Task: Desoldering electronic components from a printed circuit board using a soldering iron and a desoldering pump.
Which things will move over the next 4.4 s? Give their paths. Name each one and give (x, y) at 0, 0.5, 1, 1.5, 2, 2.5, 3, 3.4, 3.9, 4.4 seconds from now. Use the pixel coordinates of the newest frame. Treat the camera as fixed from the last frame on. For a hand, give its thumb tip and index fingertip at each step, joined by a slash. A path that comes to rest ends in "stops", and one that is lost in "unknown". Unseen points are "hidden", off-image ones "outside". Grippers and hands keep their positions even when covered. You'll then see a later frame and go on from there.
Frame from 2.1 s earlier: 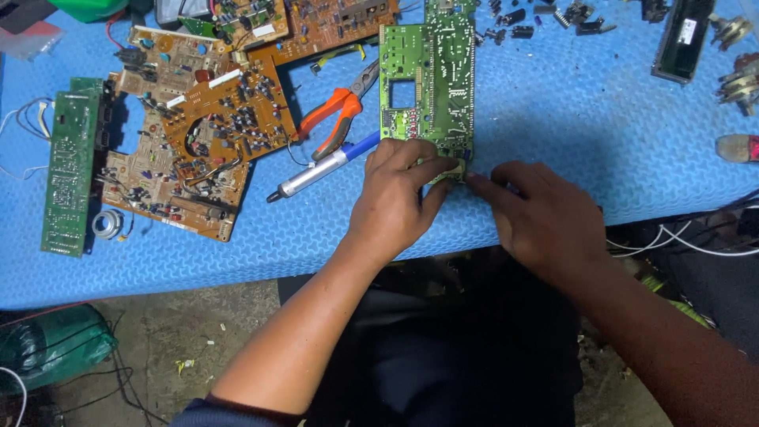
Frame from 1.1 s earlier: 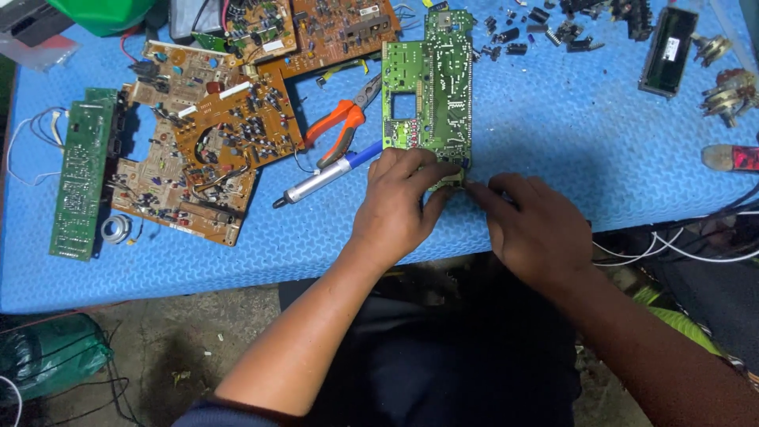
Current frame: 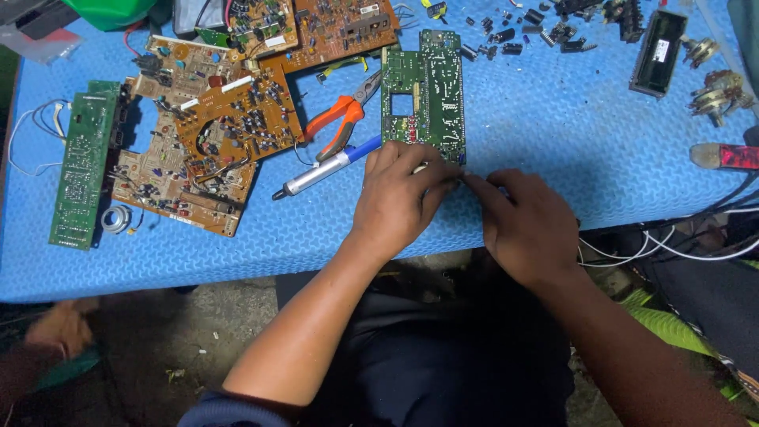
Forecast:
thin metal hand tool: (498, 189) (532, 149) (539, 144) hidden hidden hidden hidden hidden hidden hidden
left hand: (451, 183)/(457, 173) (461, 170)/(469, 162) (459, 173)/(473, 157) (421, 188)/(433, 166) (430, 185)/(434, 165) (429, 183)/(439, 165) (426, 180)/(438, 164) (427, 180)/(439, 164) (427, 181)/(439, 164) (436, 180)/(442, 169)
right hand: (488, 199)/(468, 180) (536, 165)/(526, 138) (546, 160)/(535, 132) (474, 193)/(463, 183) (476, 195)/(460, 188) (476, 195)/(458, 189) (480, 197)/(457, 185) stops

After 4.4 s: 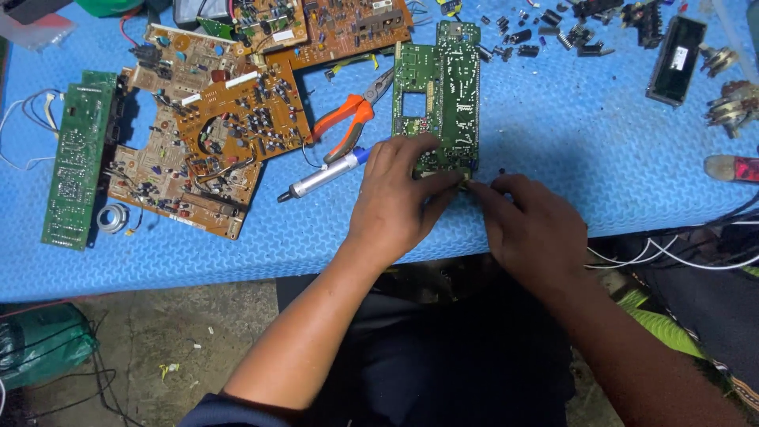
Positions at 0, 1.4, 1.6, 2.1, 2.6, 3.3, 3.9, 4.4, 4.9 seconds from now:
left hand: (450, 187)/(456, 177) (432, 186)/(442, 167) (432, 189)/(443, 170) stops
right hand: (490, 204)/(472, 190) (510, 201)/(501, 180) (484, 203)/(471, 192) (482, 203)/(467, 194) (483, 203)/(465, 195) (483, 210)/(461, 191) (483, 210)/(459, 191) (482, 210)/(459, 189) (478, 208)/(469, 193)

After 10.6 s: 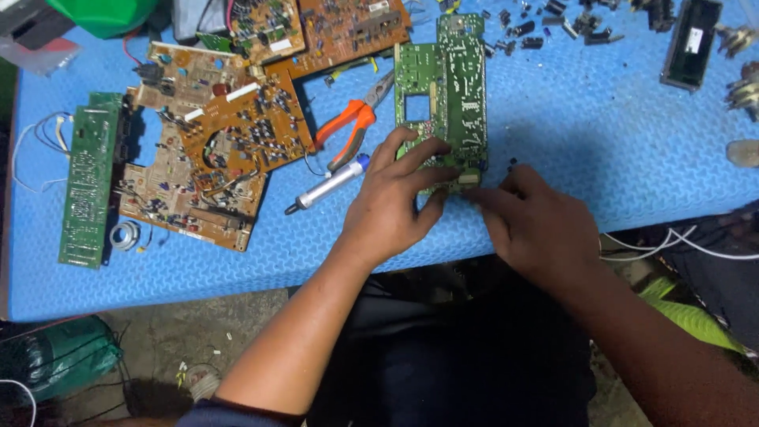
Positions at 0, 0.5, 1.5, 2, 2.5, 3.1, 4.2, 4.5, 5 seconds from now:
left hand: (440, 193)/(458, 176) (442, 194)/(458, 177) (444, 195)/(451, 164) (442, 170)/(442, 176) (439, 171)/(445, 180) (442, 170)/(443, 184) (438, 179)/(445, 179) (436, 182)/(448, 173) (435, 190)/(449, 172)
right hand: (487, 203)/(474, 202) (488, 205)/(472, 197) (497, 197)/(494, 186) (501, 189)/(495, 182) (488, 196)/(479, 186) (479, 191)/(473, 185) (485, 194)/(467, 184) (483, 191)/(474, 188) (480, 197)/(466, 182)

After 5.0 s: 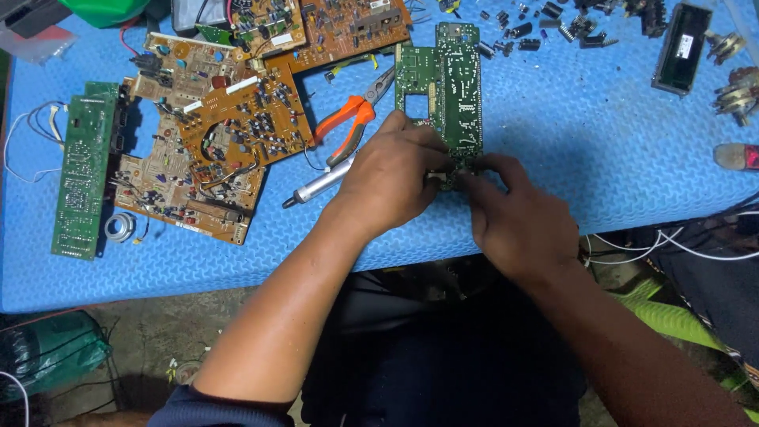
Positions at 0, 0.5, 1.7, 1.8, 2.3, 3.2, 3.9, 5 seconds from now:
green circuit board with square cutout: (439, 109) (438, 111) (440, 110) (439, 113) (447, 84) (406, 114) (447, 141) (428, 98)
thin metal hand tool: hidden hidden hidden hidden (556, 170) (508, 148) (659, 112) (397, 177)
left hand: (431, 187)/(445, 170) (434, 186)/(445, 167) (437, 191)/(449, 167) (435, 194)/(451, 170) (451, 138)/(475, 106) (293, 121)/(303, 84) (313, 150)/(331, 104) (369, 203)/(365, 173)
right hand: (476, 194)/(462, 179) (483, 193)/(470, 185) (480, 202)/(465, 189) (484, 197)/(474, 182) (518, 168)/(531, 124) (514, 162)/(516, 155) (592, 101)/(571, 89) (418, 188)/(393, 164)

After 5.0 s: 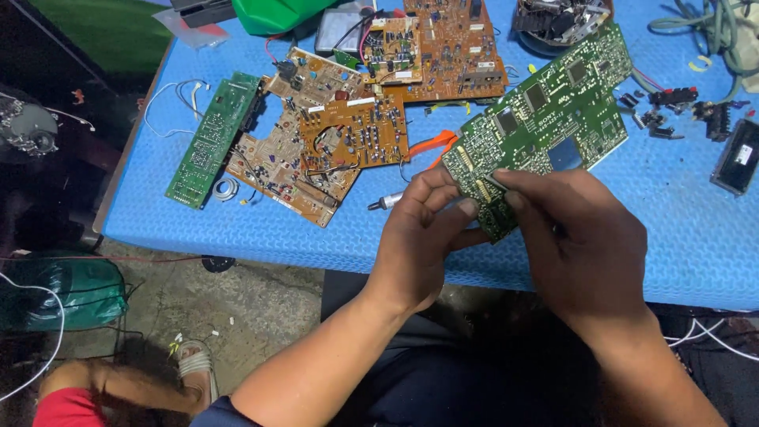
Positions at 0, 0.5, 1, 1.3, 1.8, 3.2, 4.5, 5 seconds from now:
green circuit board with square cutout: (540, 134) (555, 127) (566, 126) (558, 125) (562, 122) (565, 129) (572, 136) (574, 140)
left hand: (468, 205)/(466, 182) (480, 214)/(468, 186) (487, 220)/(495, 178) (487, 220)/(495, 182) (487, 222)/(491, 181) (491, 225)/(492, 197) (497, 225)/(501, 194) (498, 225)/(503, 196)
right hand: (519, 199)/(503, 176) (514, 220)/(504, 194) (518, 218)/(509, 199) (516, 218)/(511, 203) (512, 222)/(512, 213) (515, 229)/(514, 221) (513, 231)/(517, 217) (510, 232)/(514, 222)

